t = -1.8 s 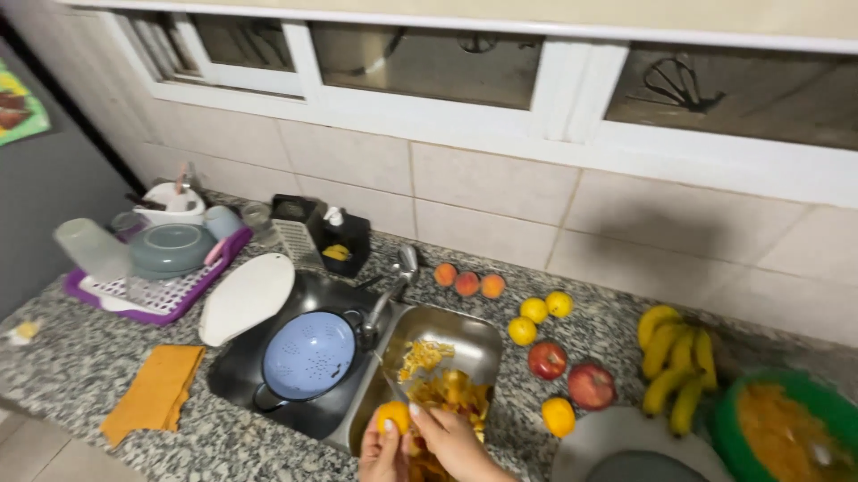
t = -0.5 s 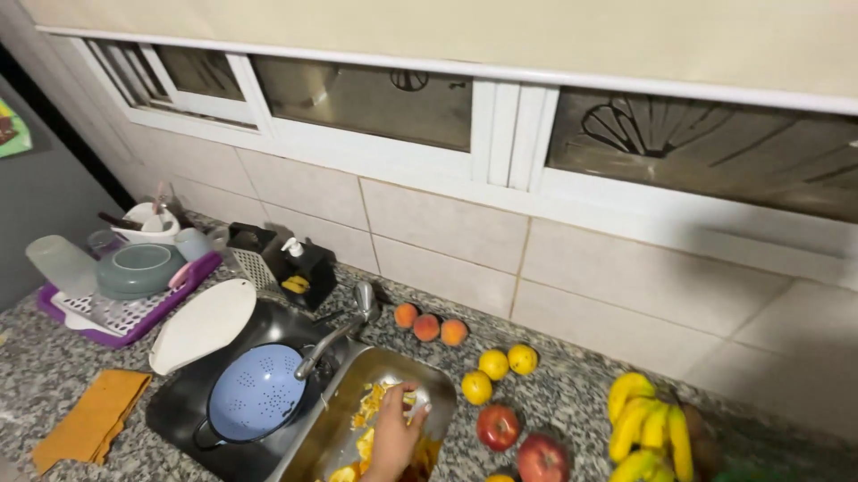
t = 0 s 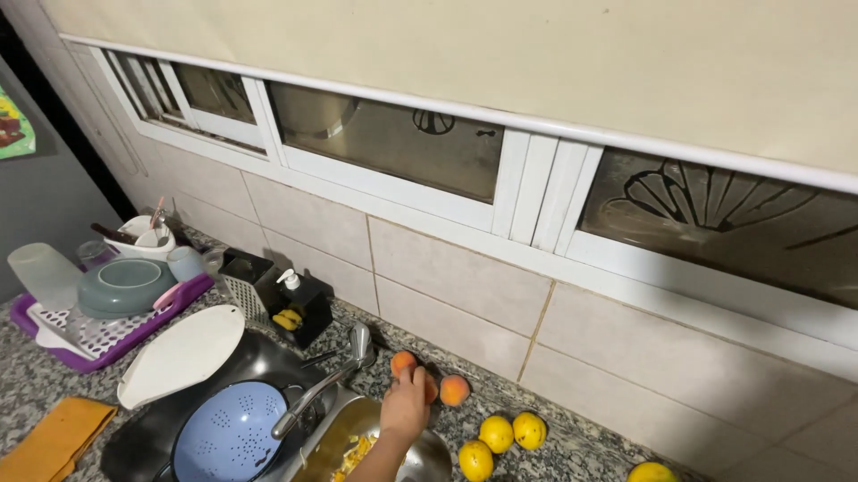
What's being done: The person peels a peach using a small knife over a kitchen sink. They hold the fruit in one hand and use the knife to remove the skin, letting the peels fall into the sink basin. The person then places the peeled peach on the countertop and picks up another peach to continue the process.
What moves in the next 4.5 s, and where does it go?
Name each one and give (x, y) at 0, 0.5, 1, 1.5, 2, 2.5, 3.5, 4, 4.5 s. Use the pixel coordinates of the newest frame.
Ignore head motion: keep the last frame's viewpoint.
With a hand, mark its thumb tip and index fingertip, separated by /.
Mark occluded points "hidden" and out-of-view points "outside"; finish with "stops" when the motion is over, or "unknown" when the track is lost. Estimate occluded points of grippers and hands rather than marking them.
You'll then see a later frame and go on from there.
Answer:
red-orange peach with yellow flesh: (425, 388) outside outside outside outside outside outside outside outside
left hand: (425, 405)/(421, 372) outside outside outside outside outside outside outside outside

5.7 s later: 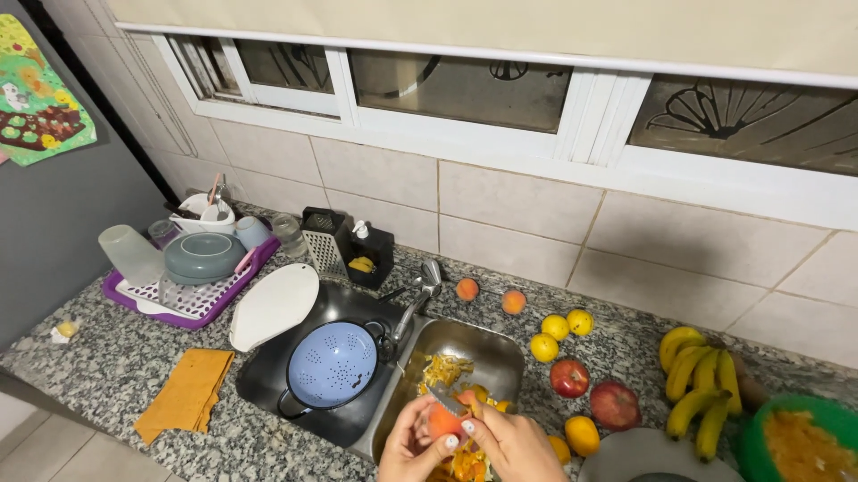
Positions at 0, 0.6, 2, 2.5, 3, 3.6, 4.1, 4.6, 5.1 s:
red-orange peach with yellow flesh: (445, 420) (421, 403) (446, 421) (446, 427) (418, 408) (448, 425) (448, 426) (449, 423) (447, 418)
small serrated knife: (449, 402) (438, 427) (451, 403) (443, 413) (467, 404) (452, 401) (447, 404) (446, 405) (451, 396)
left hand: (456, 439)/(440, 397) (421, 415)/(411, 390) (440, 433)/(437, 397) (437, 433)/(435, 398) (395, 411)/(410, 393) (437, 434)/(440, 399) (441, 434)/(437, 401) (452, 435)/(434, 403) (445, 433)/(435, 403)
right hand: (468, 421)/(462, 398) (459, 439)/(442, 461) (456, 434)/(481, 427) (465, 431)/(480, 420) (471, 429)/(485, 425) (455, 440)/(485, 433) (460, 434)/(480, 430) (460, 432)/(478, 421) (466, 416)/(470, 422)

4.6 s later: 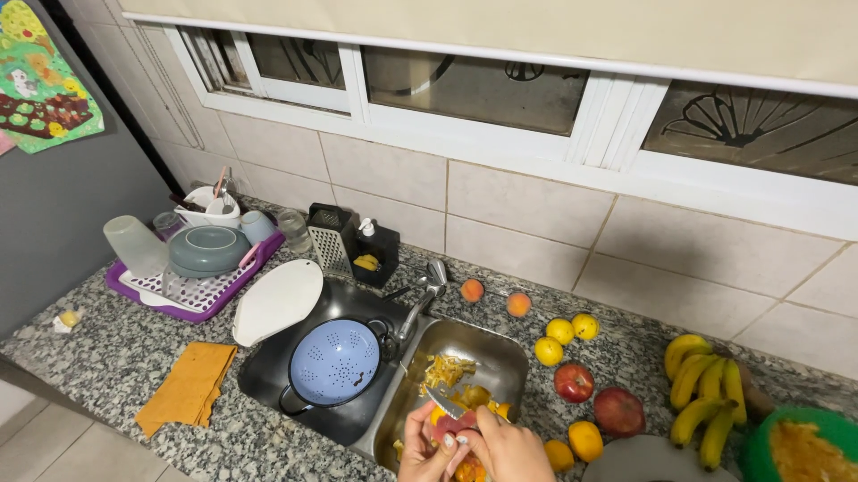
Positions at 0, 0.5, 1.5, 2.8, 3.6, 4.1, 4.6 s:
left hand: (455, 437)/(437, 404) (448, 434)/(438, 404) (455, 434)/(444, 399) (458, 441)/(444, 395) (450, 465)/(456, 409) (448, 462)/(452, 407) (459, 447)/(448, 401)
right hand: (463, 434)/(481, 423) (470, 418)/(473, 424) (466, 433)/(479, 419) (466, 439)/(478, 426) (455, 466)/(458, 426) (454, 465)/(465, 440) (463, 441)/(473, 413)

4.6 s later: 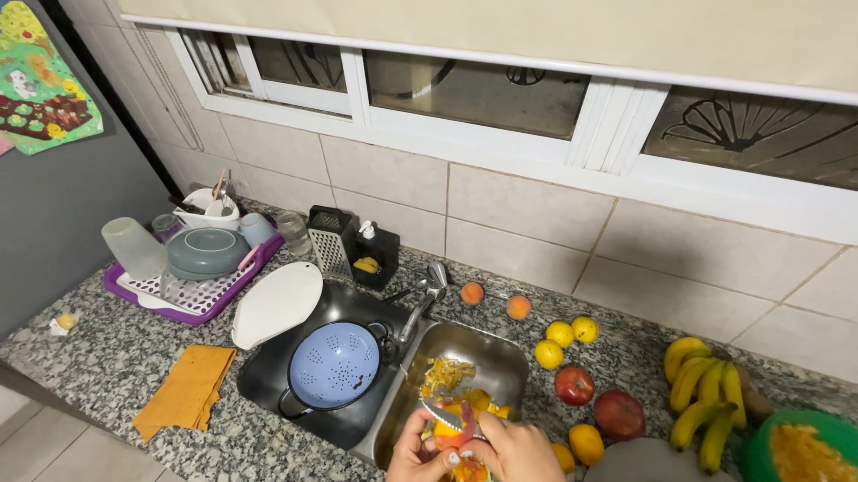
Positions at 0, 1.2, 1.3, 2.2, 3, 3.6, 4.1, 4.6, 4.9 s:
red-orange peach with yellow flesh: (452, 427) (456, 438) (456, 441) (465, 448) (461, 439) (468, 443) (459, 434) (457, 440) (455, 442)
small serrated knife: (445, 416) (450, 419) (448, 421) (467, 418) (460, 427) (465, 417) (454, 419) stops
left hand: (462, 451)/(450, 404) (464, 451)/(442, 425) (468, 454)/(444, 429) (469, 478)/(456, 416) (476, 463)/(451, 416) (465, 465)/(456, 415) (466, 448)/(450, 409) (463, 463)/(451, 415) (455, 458)/(447, 415)
right hand: (466, 445)/(475, 417) (461, 467)/(484, 441) (466, 464)/(482, 439) (478, 468)/(465, 427) (481, 452)/(475, 426) (472, 468)/(474, 413) (472, 455)/(483, 417) (478, 435)/(468, 443) (465, 470)/(471, 440)

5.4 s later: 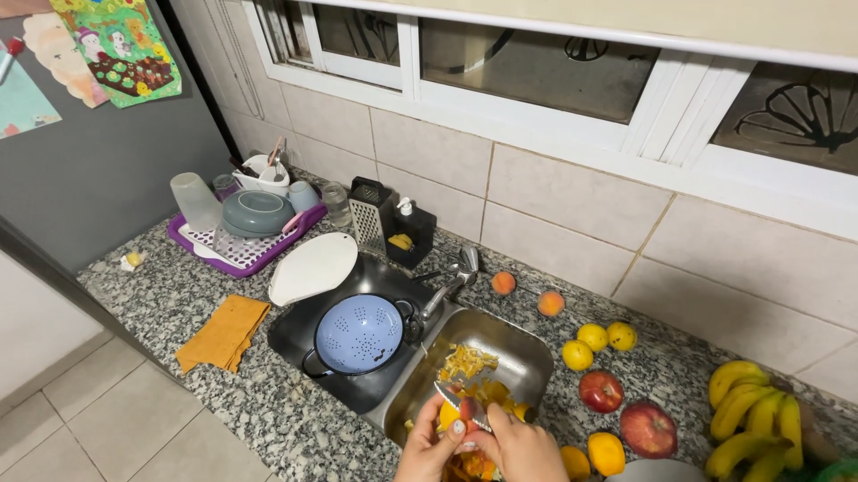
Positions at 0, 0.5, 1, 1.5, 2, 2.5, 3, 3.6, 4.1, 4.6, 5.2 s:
red-orange peach with yellow flesh: (459, 416) (461, 422) (462, 424) (458, 407) (460, 431) (462, 434) (462, 415) (468, 423) (464, 415) (456, 418) (466, 435)
small serrated knife: (456, 402) (458, 402) (458, 404) (451, 406) (475, 406) (467, 414) (457, 408) (469, 397) (453, 411) (487, 395) (475, 399)
left hand: (464, 424)/(455, 388) (466, 430)/(473, 404) (465, 430)/(473, 400) (462, 420)/(456, 389) (457, 445)/(465, 402) (461, 444)/(472, 404) (457, 425)/(466, 394) (464, 439)/(462, 398) (462, 429)/(457, 397) (448, 428)/(455, 401) (451, 440)/(475, 410)
right hand: (472, 437)/(492, 414) (470, 446)/(494, 415) (471, 448)/(494, 421) (474, 430)/(493, 430) (468, 447)/(498, 445) (466, 459)/(495, 441) (476, 436)/(489, 416) (468, 444)/(493, 423) (475, 435)/(488, 417) (501, 406)/(500, 441) (466, 454)/(498, 438)

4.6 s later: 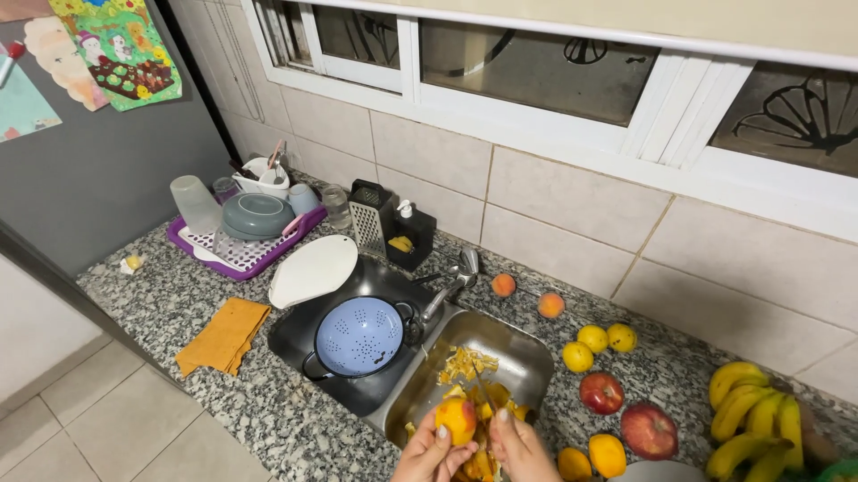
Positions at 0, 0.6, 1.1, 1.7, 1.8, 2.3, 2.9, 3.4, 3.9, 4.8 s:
red-orange peach with yellow flesh: (456, 420) (466, 438) (465, 435) (467, 439) (467, 437) (466, 423) (458, 428) (502, 448) (503, 455) (461, 445)
small serrated knife: (487, 398) (475, 402) (473, 403) (472, 404) (472, 406) (455, 416) (506, 418) (525, 433) (529, 464) (501, 435)
left hand: (448, 431)/(455, 403) (451, 443)/(475, 412) (452, 438)/(469, 409) (449, 438)/(469, 411) (448, 437)/(468, 410) (453, 426)/(468, 401) (467, 432)/(461, 407) (504, 464)/(481, 404) (497, 470)/(488, 428) (476, 463)/(483, 429)
right hand: (501, 408)/(500, 443) (466, 457)/(498, 441) (467, 449)/(492, 434) (465, 455)/(493, 434) (466, 452)/(493, 437) (472, 441)/(487, 420) (512, 422)/(488, 448) (505, 466)/(495, 421) outside/(506, 431) outside/(510, 411)

